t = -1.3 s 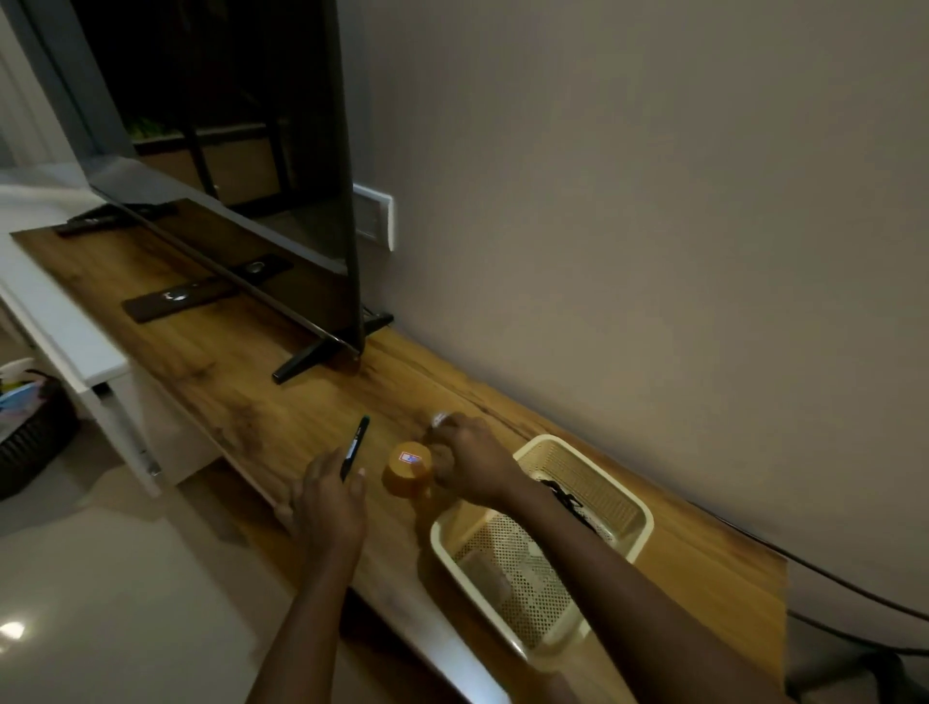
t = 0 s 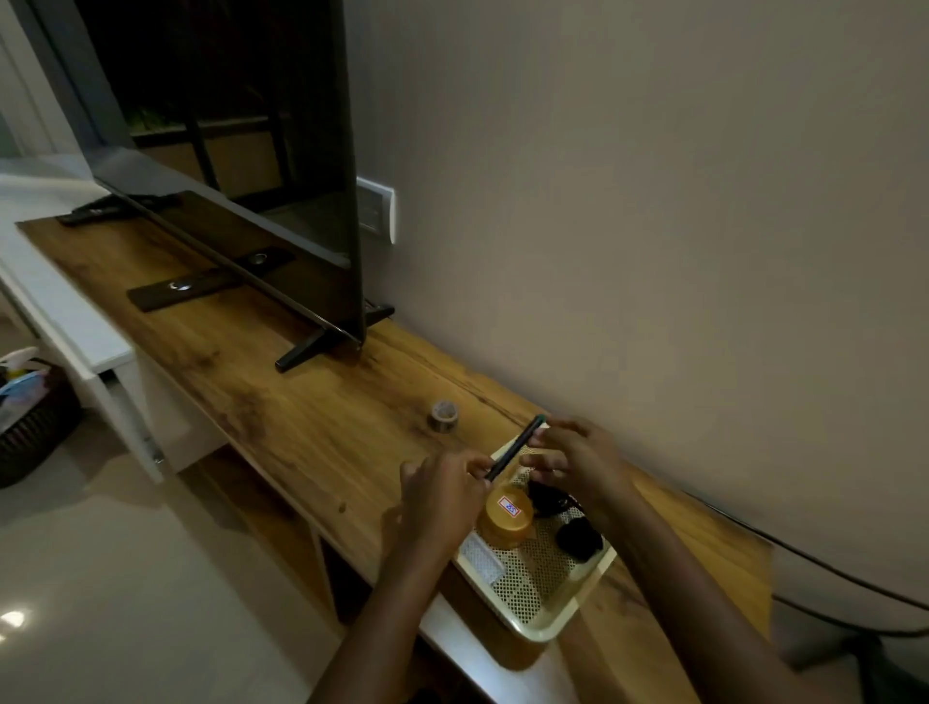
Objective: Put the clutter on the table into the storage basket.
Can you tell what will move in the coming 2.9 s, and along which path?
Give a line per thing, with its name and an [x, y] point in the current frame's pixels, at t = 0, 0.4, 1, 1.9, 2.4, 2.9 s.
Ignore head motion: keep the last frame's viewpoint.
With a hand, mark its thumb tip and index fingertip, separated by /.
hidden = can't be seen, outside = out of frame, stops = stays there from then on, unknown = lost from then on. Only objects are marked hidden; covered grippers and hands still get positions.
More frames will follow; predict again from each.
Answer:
black pen: [514, 449] [505, 483] [503, 491] stops
cream plastic storage basket: [537, 540] [537, 540] [537, 540] [537, 540] [546, 534] [630, 498]
left hand: [486, 468]/[489, 446] [473, 463]/[476, 445] [485, 474]/[472, 455] [500, 483]/[487, 478] [454, 496]/[439, 494] [545, 504]/[544, 475]
right hand: [539, 435]/[541, 424] [540, 452]/[541, 455] [529, 429]/[523, 428] [530, 499]/[534, 486] [581, 555]/[595, 530] [681, 542]/[689, 514]

